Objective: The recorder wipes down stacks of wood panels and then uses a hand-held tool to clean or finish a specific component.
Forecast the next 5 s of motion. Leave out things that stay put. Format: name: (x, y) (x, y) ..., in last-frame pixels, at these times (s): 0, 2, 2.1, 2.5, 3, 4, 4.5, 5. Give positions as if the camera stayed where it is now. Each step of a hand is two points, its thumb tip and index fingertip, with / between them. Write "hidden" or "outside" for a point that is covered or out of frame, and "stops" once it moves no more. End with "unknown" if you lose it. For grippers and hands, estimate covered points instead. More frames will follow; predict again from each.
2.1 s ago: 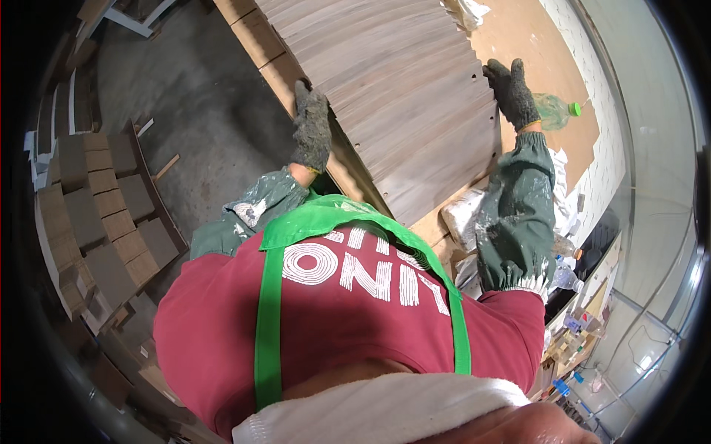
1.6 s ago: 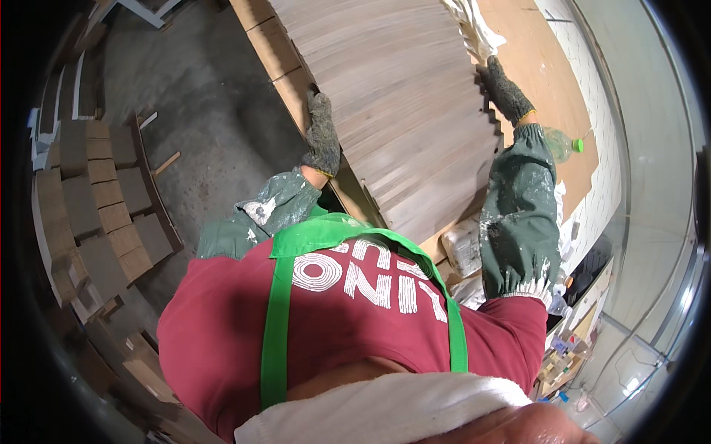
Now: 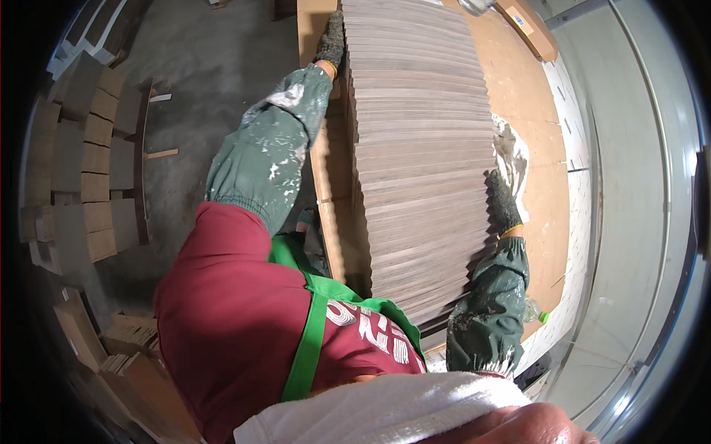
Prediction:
fanned stack of grey wood panels: (422, 161) (395, 170) (370, 148) (395, 167) (390, 163) (404, 166) (407, 169) (423, 168)
stained white rectangular block: (434, 362) (434, 362) (434, 362) (434, 362) (434, 362) (434, 362) (434, 362) (458, 299)
left hand: (335, 23)/(338, 25) (341, 116)/(337, 104) (302, 101)/(301, 87) (345, 110)/(346, 98) (349, 277)/(363, 279) (382, 260)/(376, 253) (382, 270)/(374, 258) (381, 260)/(384, 257)
right hand: (493, 185)/(489, 177) (389, 224)/(417, 195) (350, 228)/(377, 192) (367, 245)/(401, 226) (477, 231)/(478, 231) (491, 218)/(483, 228) (486, 226)/(487, 228) (479, 277)/(488, 285)

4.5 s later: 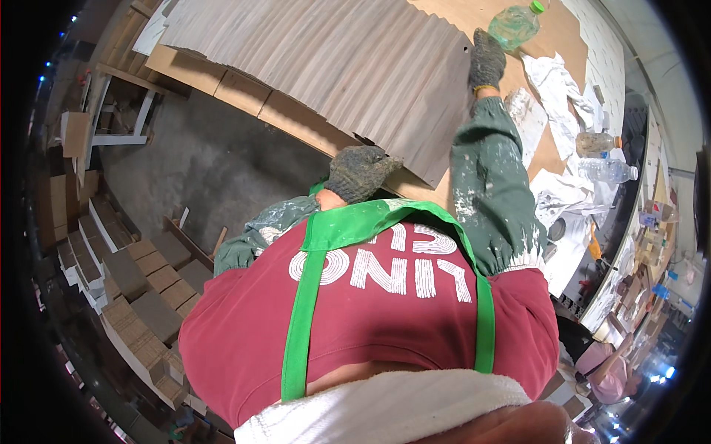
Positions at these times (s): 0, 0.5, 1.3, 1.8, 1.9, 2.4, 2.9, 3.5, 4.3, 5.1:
fanned stack of grey wood panels: (339, 67) (352, 48) stops
stained white rectangular block: (522, 124) (504, 133) (497, 145) stops
small grey finishing block: hidden hidden (547, 252) (539, 242) (533, 240) (529, 222) (516, 206) (523, 212) stops
narrow metal spatula: hidden hidden (524, 240) (520, 236) (519, 236) (516, 233) (541, 241) (549, 223) stops
left hand: (399, 173)/(386, 167) (394, 164)/(396, 157) (467, 222)/(457, 219) (530, 250)/(534, 242) (531, 250)/(536, 245) (531, 227)/(533, 222) (516, 210)/(518, 208) (525, 220)/(527, 214) (506, 214)/(522, 206) (526, 204)/(524, 206)
right hand: (470, 36)/(477, 37) (515, 91)/(533, 92) (547, 243)/(559, 247) (543, 254)/(534, 247) (536, 252)/(529, 245) (513, 236)/(520, 236) (534, 251)/(537, 251) (556, 230)/(556, 227) (552, 228)/(553, 227) (554, 235)/(556, 233)

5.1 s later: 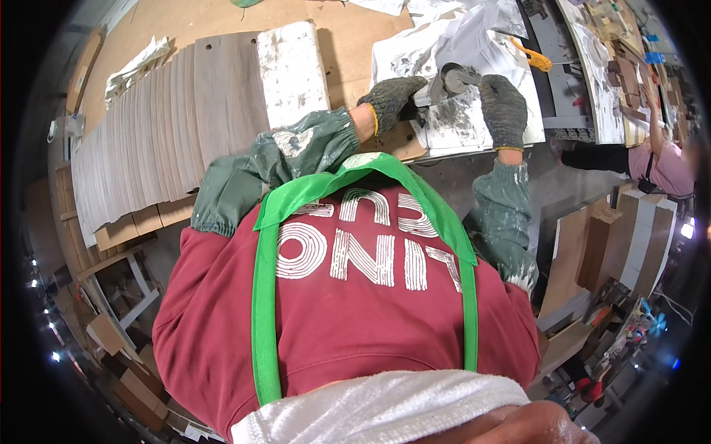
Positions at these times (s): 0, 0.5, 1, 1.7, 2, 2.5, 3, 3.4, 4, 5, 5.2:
small grey finishing block: (430, 92) (431, 90) (431, 92) (423, 92) (419, 89) (422, 89) (423, 91) (420, 90) (417, 93) stops
narrow metal spatula: (471, 79) (464, 86) (455, 95) (463, 81) (467, 81) (455, 89) (446, 95) (452, 91) (442, 97) (445, 96) (452, 90)
left hand: (420, 85)/(424, 87) (422, 84)/(429, 87) (420, 91)/(429, 87) (410, 96)/(421, 85) (409, 106)/(416, 88) (410, 78)/(416, 80) (413, 93)/(416, 80) (408, 85)/(417, 85) (407, 107)/(413, 89) stops
right hand: (484, 85)/(487, 82) (478, 92)/(474, 90) (471, 95)/(467, 91) (473, 86)/(477, 82) (480, 87)/(485, 84) (464, 93)/(463, 89) (459, 94)/(457, 90) (468, 94)/(465, 89) (458, 94)/(457, 92) (463, 96)/(460, 93) (466, 97)/(463, 95)

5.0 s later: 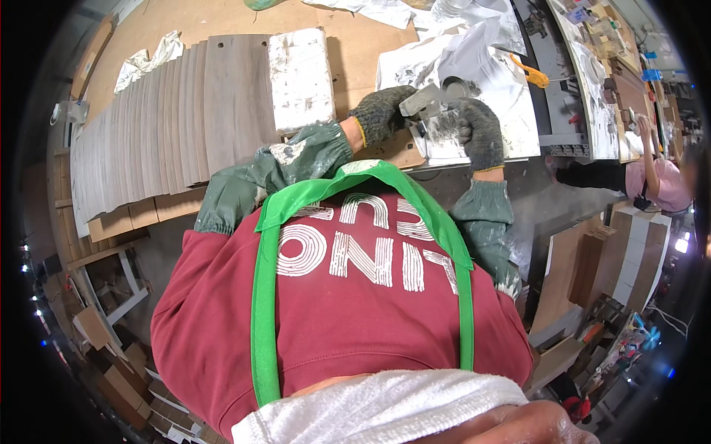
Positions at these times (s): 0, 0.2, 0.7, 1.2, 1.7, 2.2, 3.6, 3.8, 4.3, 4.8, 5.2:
small grey finishing block: (420, 101) (418, 98) (420, 100) (422, 96) (390, 102) (271, 34) (181, 171) (177, 50) (182, 170) (178, 203) (176, 173)
narrow metal spatula: (449, 105) (456, 100) (444, 103) (473, 115) hidden hidden hidden hidden hidden hidden hidden
left hand: (410, 116)/(423, 102) (411, 116)/(420, 99) (410, 117)/(419, 101) (420, 112)/(430, 100) (381, 99)/(392, 101) (243, 161)/(256, 159) (151, 203)/(152, 213) (149, 219)/(151, 228) (154, 199)/(147, 212) stops
right hand: (466, 106)/(463, 103) (470, 106)/(466, 104) (462, 103)/(458, 102) (479, 124)/(472, 122) (427, 120)/(425, 106) (268, 33)/(267, 26) (182, 171)/(176, 146) (170, 56)/(173, 35) (178, 161)/(170, 142) (181, 196)/(167, 177) (183, 160)/(162, 161)

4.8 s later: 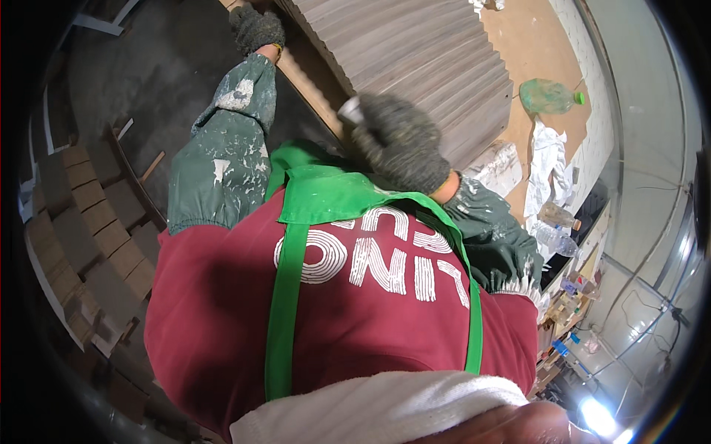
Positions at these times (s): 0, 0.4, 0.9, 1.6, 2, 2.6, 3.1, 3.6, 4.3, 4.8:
small grey finishing block: (352, 111) (390, 99) (376, 124) (499, 21) (409, 27) (323, 69) (366, 50) outside outside (354, 6)
right hand: (368, 118)/(382, 86) (412, 108)/(403, 76) (400, 128)/(382, 100) (497, 25)/(504, 12) (407, 28)/(417, 22) (340, 80)/(347, 48) (395, 48)/(376, 25) outside outside (365, 9)/outside

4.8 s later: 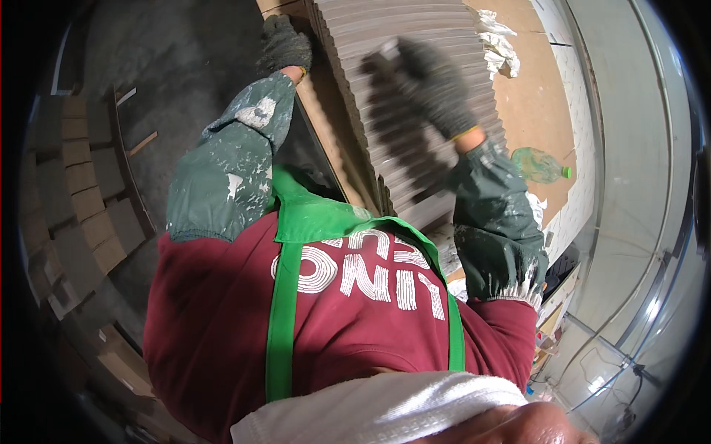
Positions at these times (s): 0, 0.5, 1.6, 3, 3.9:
small grey finishing block: (386, 54) (332, 70) (494, 34) (344, 21) (402, 22)
left hand: (294, 33)/(282, 19) (300, 35)/(281, 17) (266, 42)/(265, 24) (278, 30)/(275, 16) (283, 30)/(273, 15)
right hand: (396, 62)/(404, 43) (347, 83)/(359, 54) (497, 39)/(501, 28) (352, 32)/(366, 24) (418, 26)/(405, 4)

